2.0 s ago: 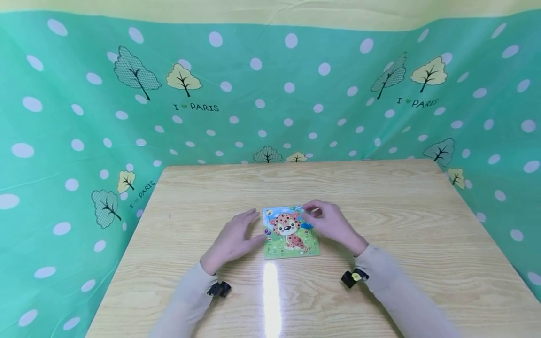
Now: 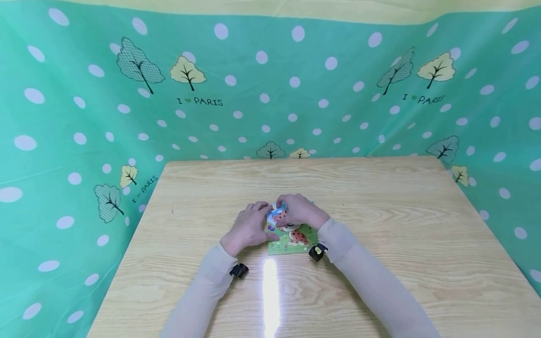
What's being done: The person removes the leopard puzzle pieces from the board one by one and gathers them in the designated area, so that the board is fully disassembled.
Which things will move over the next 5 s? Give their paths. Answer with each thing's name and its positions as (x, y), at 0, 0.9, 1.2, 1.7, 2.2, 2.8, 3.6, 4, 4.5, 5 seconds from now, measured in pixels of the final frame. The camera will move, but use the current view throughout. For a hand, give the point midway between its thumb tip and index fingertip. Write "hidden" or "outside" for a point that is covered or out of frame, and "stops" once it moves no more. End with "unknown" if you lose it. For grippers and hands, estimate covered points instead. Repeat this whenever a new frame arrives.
puzzle corner piece with sky and leopard ear: (277, 214) (277, 212) (277, 211) (281, 211) (292, 206) (312, 203) (344, 199) (356, 198) stops
right hand: (273, 219) (276, 211) (278, 209) (282, 205) (294, 201) (316, 197) (348, 195) (361, 194) (359, 194) (327, 200)

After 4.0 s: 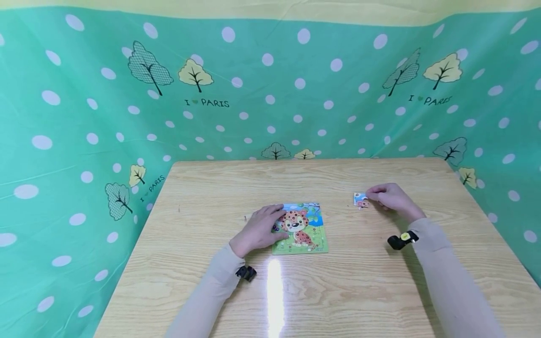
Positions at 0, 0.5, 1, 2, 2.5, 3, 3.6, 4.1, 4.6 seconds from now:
puzzle edge piece with leopard forehead: (297, 211) (297, 211) (297, 211) (297, 211) (294, 210) (294, 210) (297, 207) (307, 204) (316, 202)
right hand: (366, 195) (364, 195) (332, 201) (293, 218) (293, 217) (297, 206) (302, 203) (311, 198) (322, 196)

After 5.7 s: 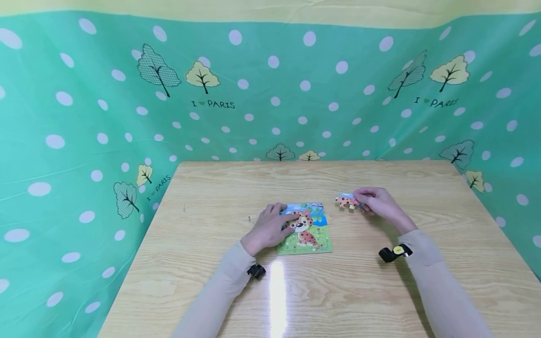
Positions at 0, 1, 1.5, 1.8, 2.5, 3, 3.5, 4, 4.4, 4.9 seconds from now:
puzzle edge piece with leopard forehead: (347, 201) (377, 200) (382, 202) stops
right hand: (353, 196) (384, 193) (390, 196) (389, 196) (343, 201) (315, 213) (310, 218) stops

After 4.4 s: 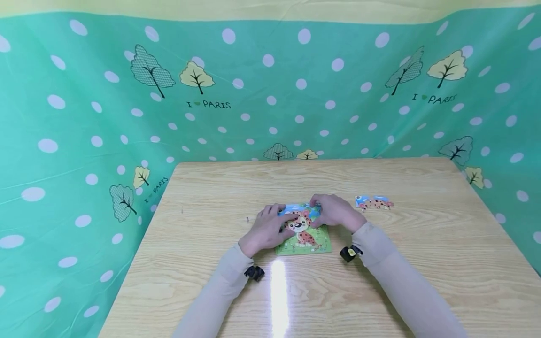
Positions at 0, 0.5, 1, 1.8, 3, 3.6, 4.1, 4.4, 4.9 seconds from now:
puzzle corner piece with blue water and leaves: (314, 212) (314, 213) (315, 213) (317, 210) (334, 204) (362, 197) (393, 197) (402, 202) (402, 204)
right hand: (308, 218) (309, 218) (308, 215) (319, 203) (336, 196) (366, 189) (397, 188) (408, 192) (408, 195)

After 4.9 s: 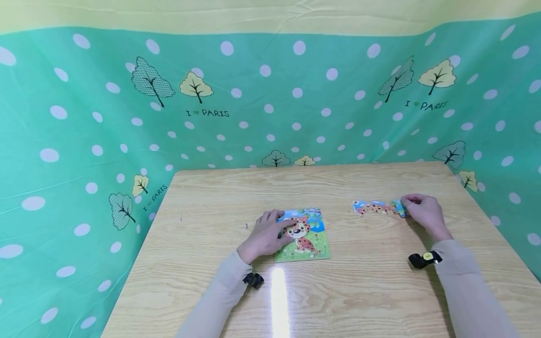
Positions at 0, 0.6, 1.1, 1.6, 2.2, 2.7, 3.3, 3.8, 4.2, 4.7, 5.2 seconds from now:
puzzle edge piece with leopard cheek and flower: hidden (285, 233) (285, 233) (285, 233) (285, 232) (286, 233) (286, 231) (294, 227) (318, 221) (357, 220) (363, 221)
left hand: (293, 231) (285, 234) (285, 237) (284, 238) (284, 238) (284, 238) (286, 234) (285, 235) (288, 238) unknown
right hand: (404, 199) (400, 198) (346, 205) (298, 226) (285, 235) (284, 237) (286, 234) (297, 226) (322, 217) (360, 215) (367, 216)

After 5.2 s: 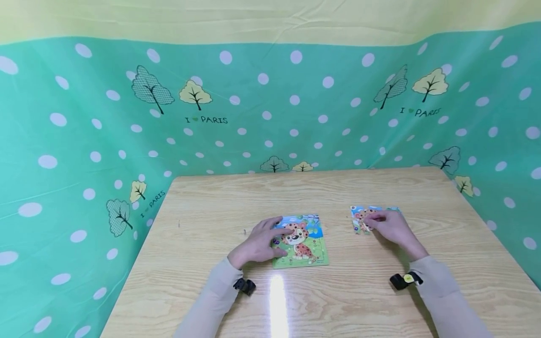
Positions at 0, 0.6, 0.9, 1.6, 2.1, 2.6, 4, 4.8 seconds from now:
puzzle center piece with leopard nose: (299, 238) (299, 238) (299, 238) (299, 238) (296, 237) (299, 234) (368, 220) (380, 226)
right hand: (364, 221) (360, 219) (337, 220) (295, 238) (298, 235) (304, 230) (373, 212) (386, 222)

